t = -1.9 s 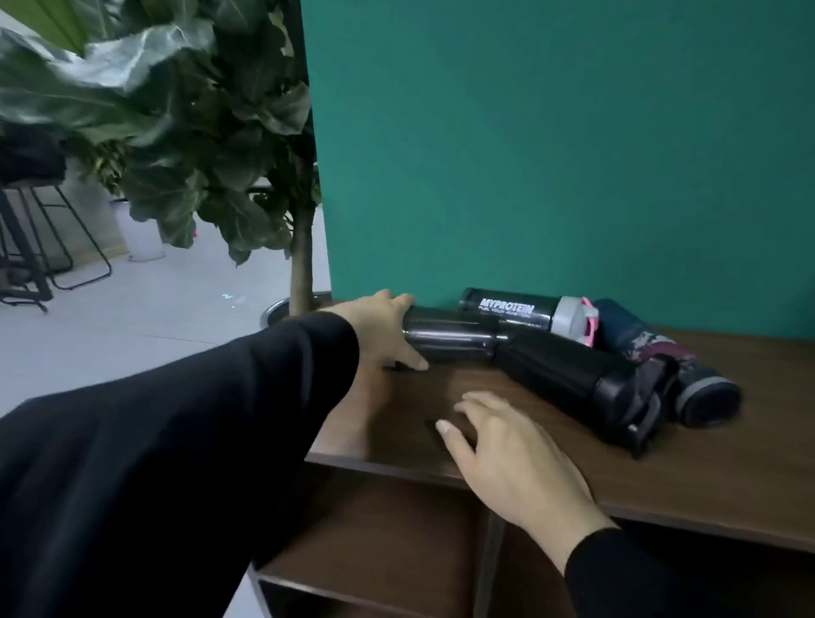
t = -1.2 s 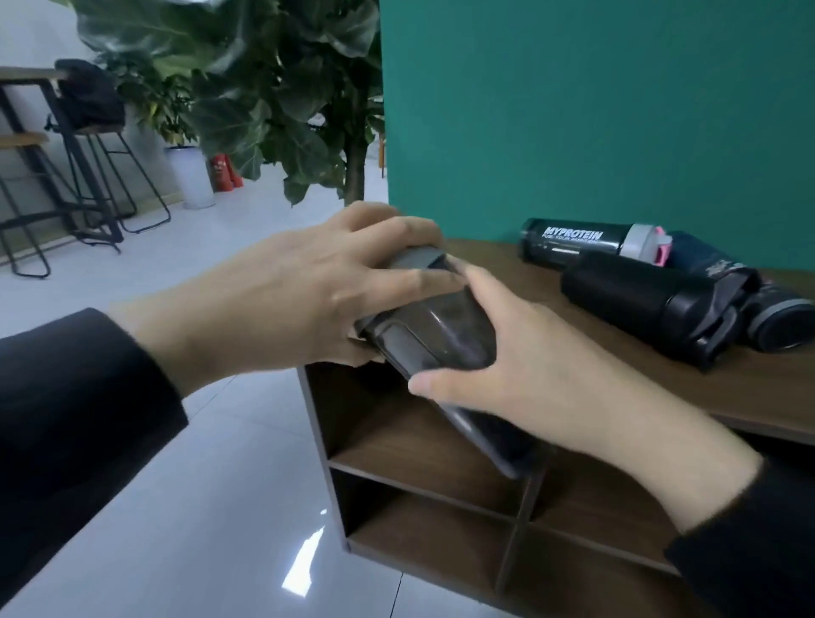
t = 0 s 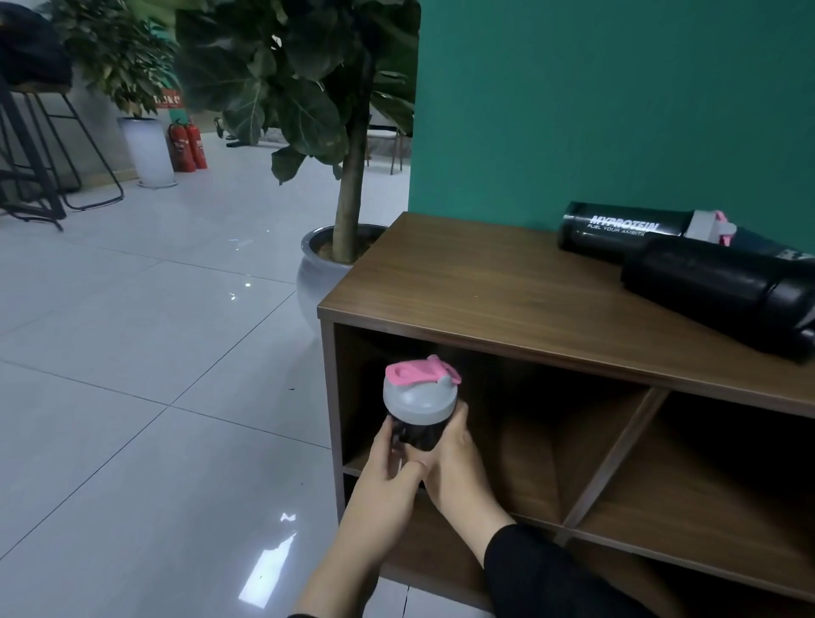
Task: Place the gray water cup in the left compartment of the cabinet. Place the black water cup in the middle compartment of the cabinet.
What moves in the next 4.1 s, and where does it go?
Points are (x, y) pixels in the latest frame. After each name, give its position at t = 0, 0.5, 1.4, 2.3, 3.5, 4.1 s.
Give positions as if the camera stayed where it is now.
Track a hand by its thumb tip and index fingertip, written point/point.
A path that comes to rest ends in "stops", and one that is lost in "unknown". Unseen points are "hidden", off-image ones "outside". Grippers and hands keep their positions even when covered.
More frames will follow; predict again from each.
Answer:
all-black shaker cup: (723, 293) (723, 293) (723, 287) (636, 533) (525, 430) (582, 469)
left hand: (421, 463)/(395, 404) (440, 457)/(393, 418) (510, 489)/(505, 464) outside/(576, 467) (520, 502)/(491, 436) (656, 359)/(647, 355)
right hand: (403, 423)/(425, 405) (422, 471)/(447, 402) (748, 287)/outside outside/(661, 463) (498, 453)/(553, 407) (808, 341)/(789, 339)

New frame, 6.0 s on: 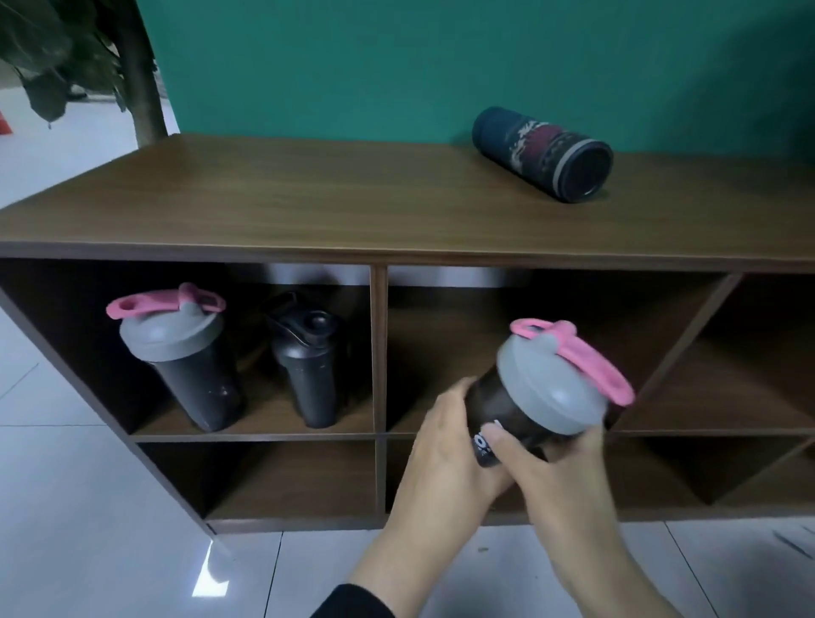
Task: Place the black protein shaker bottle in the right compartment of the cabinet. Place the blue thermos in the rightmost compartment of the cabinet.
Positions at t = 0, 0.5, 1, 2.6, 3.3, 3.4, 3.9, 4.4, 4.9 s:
blue patterned thermos: (541, 153) (541, 153) (541, 153) (641, 396) (601, 358) (597, 357) (606, 399) (572, 409) (594, 379)

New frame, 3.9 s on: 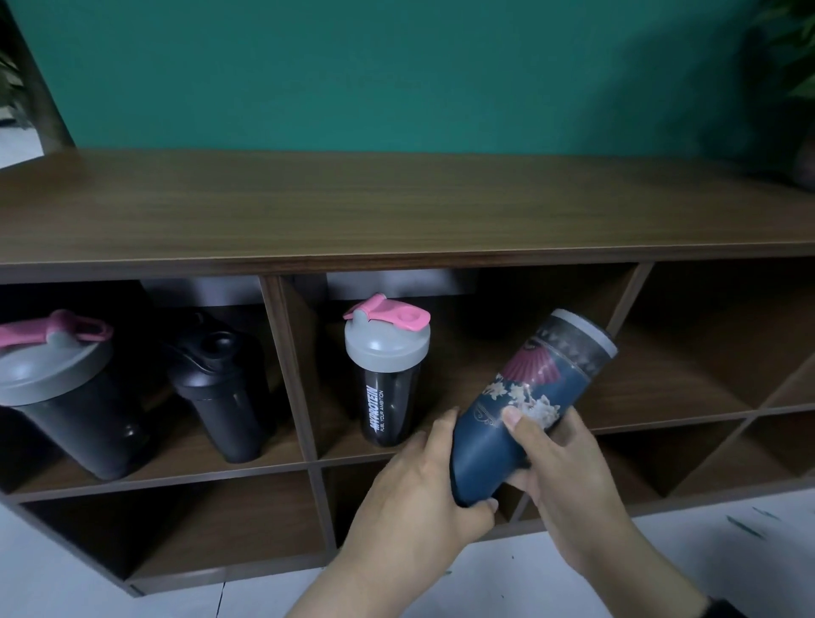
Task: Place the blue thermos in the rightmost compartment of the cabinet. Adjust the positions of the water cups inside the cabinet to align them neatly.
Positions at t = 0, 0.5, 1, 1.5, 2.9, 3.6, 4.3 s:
blue patterned thermos: (528, 404) (494, 418) (525, 383) (510, 352) (506, 343) (504, 339) (502, 353)
left hand: (506, 501)/(468, 390) (479, 458)/(469, 337) (472, 423)/(463, 373) (463, 446)/(464, 396) (495, 427)/(471, 370) (485, 421)/(473, 376) (406, 463)/(391, 434)
right hand: (505, 418)/(510, 383) (497, 456)/(503, 367) (489, 435)/(513, 382) (478, 390)/(502, 352) (484, 416)/(507, 374) (463, 401)/(505, 383) (453, 412)/(448, 389)

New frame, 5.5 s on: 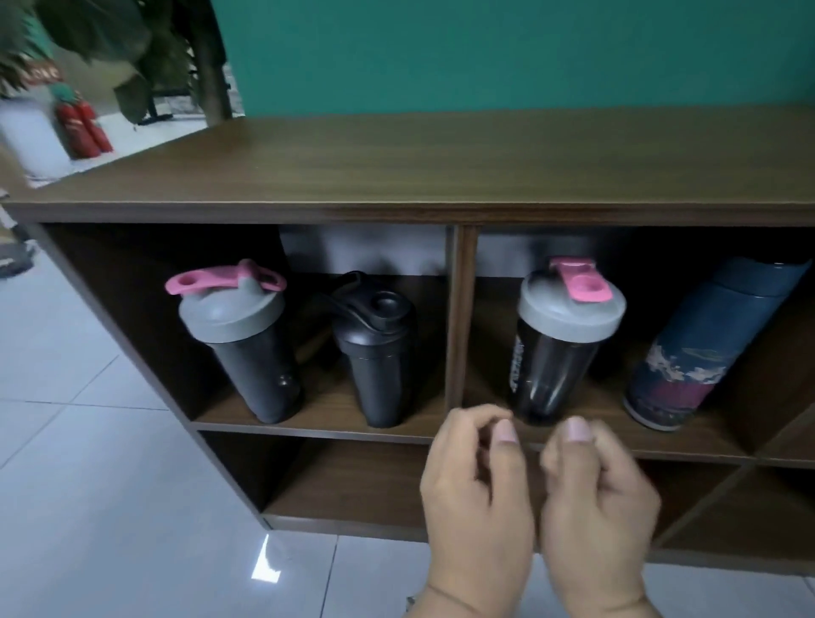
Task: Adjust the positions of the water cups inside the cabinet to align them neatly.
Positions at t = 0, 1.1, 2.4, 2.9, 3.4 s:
left hand: (500, 425)/(515, 415) (362, 384)/(346, 338) (234, 383)/(212, 353) (230, 373)/(220, 344) (225, 372)/(216, 347)
right hand: (577, 422)/(553, 467) (377, 407)/(421, 357) (268, 362)/(283, 332) (277, 368)/(294, 351) (290, 369)/(297, 348)

